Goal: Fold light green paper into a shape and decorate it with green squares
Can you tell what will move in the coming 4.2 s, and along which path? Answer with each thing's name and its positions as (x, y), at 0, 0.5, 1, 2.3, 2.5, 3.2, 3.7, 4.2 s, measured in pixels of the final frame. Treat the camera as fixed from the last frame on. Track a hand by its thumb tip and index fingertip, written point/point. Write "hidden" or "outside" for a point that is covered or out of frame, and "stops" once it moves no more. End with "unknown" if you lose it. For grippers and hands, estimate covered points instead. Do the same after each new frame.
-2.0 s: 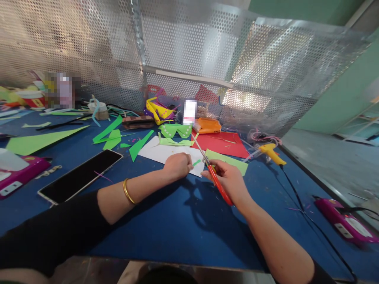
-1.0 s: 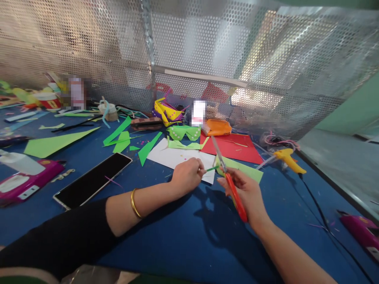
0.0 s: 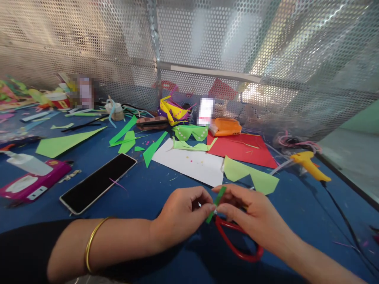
long tapered green paper offcut: (154, 148) (155, 148) (145, 132) (145, 128) (146, 127) (146, 128) (143, 134) (143, 134)
left hand: (214, 208)/(212, 213) (152, 154)/(145, 152) (139, 139)/(135, 140) (148, 143)/(148, 144) (148, 142)/(148, 145) (148, 143)/(148, 145) (165, 149)/(164, 151) (193, 159)/(192, 163)
right hand: (216, 205)/(215, 207) (218, 190)/(219, 203) (216, 192)/(219, 207) (214, 194)/(216, 206) stops

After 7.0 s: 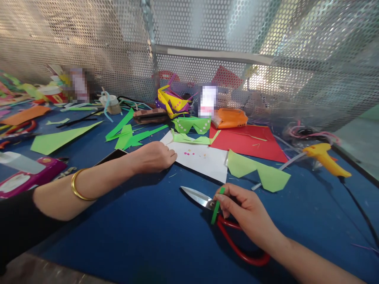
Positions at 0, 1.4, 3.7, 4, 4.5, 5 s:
white paper sheet: (195, 157) (171, 169) (182, 164) (183, 165) (184, 174) (184, 174)
light green paper glasses with arms: (192, 140) (192, 140) hidden (174, 128) stops
left hand: (169, 157)/(169, 160) (131, 173)/(150, 169) unknown

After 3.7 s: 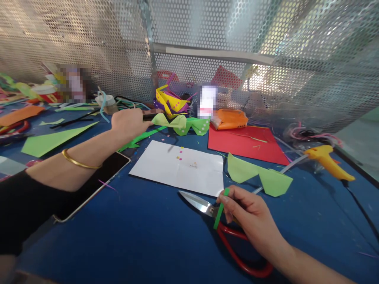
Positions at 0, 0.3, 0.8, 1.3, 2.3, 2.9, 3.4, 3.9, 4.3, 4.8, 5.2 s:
short green paper strip: (221, 209) (220, 209) (219, 209) (219, 209) (218, 209) (219, 210) (219, 212) (219, 210) (219, 211) (219, 212) (211, 212)
white paper sheet: (180, 167) (181, 169) (182, 179) (182, 179) (182, 179) (182, 179) (182, 179) (188, 177) (186, 177) stops

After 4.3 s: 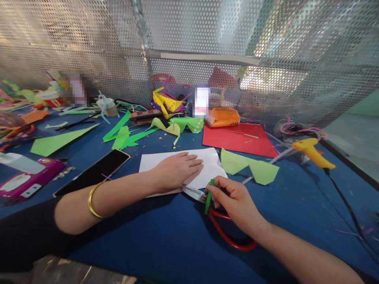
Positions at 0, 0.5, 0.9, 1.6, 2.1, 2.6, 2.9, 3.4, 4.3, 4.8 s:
red-handled scissors: (212, 207) (212, 207) (212, 207) (212, 207) (215, 208) (235, 200) (241, 184) (242, 180) (231, 184) (227, 196)
short green paper strip: (209, 196) (209, 197) (200, 197) (201, 198) (197, 178) (189, 168) (185, 167) (199, 180) (210, 189) (204, 207)
left hand: (188, 172)/(201, 166) (164, 189)/(169, 170) (204, 193)/(205, 188) (211, 190)/(209, 200) (204, 172)/(204, 177) (198, 162)/(198, 166) (195, 159)/(195, 165) (203, 168)/(202, 173) (209, 184)/(207, 188) (216, 197)/(212, 212)
right hand: (208, 186)/(216, 200) (208, 186)/(213, 199) (208, 185)/(209, 199) (215, 181)/(212, 185) (237, 217)/(215, 194) (241, 208)/(221, 197) (234, 194)/(227, 181) (226, 192)/(224, 174) (217, 200)/(217, 181) (226, 204)/(219, 179)

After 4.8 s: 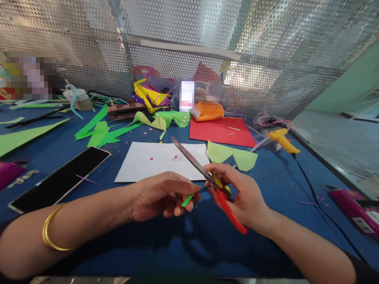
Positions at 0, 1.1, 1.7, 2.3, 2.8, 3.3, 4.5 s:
red-handled scissors: (213, 185) (220, 176) (213, 178) stops
short green paper strip: (192, 196) (170, 143) (169, 142) (169, 144) stops
left hand: (203, 185)/(200, 200) (181, 149)/(176, 152) (180, 149)/(175, 148) (182, 150)/(176, 148) (181, 152)/(176, 151) (181, 151)/(176, 152) (182, 152)/(181, 156)
right hand: (213, 192)/(205, 169) (212, 186)/(210, 164) (206, 189)/(207, 164) (208, 187)/(207, 164) (209, 183)/(207, 164) (211, 184)/(209, 164) (207, 187)/(207, 164)

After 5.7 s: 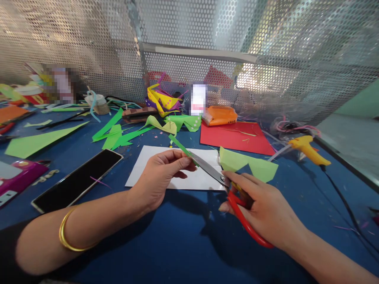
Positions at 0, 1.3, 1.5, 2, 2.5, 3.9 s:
short green paper strip: (184, 150) (190, 157) (192, 155) (191, 156) (194, 160) (198, 166)
left hand: (193, 157)/(192, 162) (197, 162)/(197, 165) (192, 154)/(190, 160) (192, 155)/(190, 160) (197, 160)/(193, 165) (199, 165)/(196, 169)

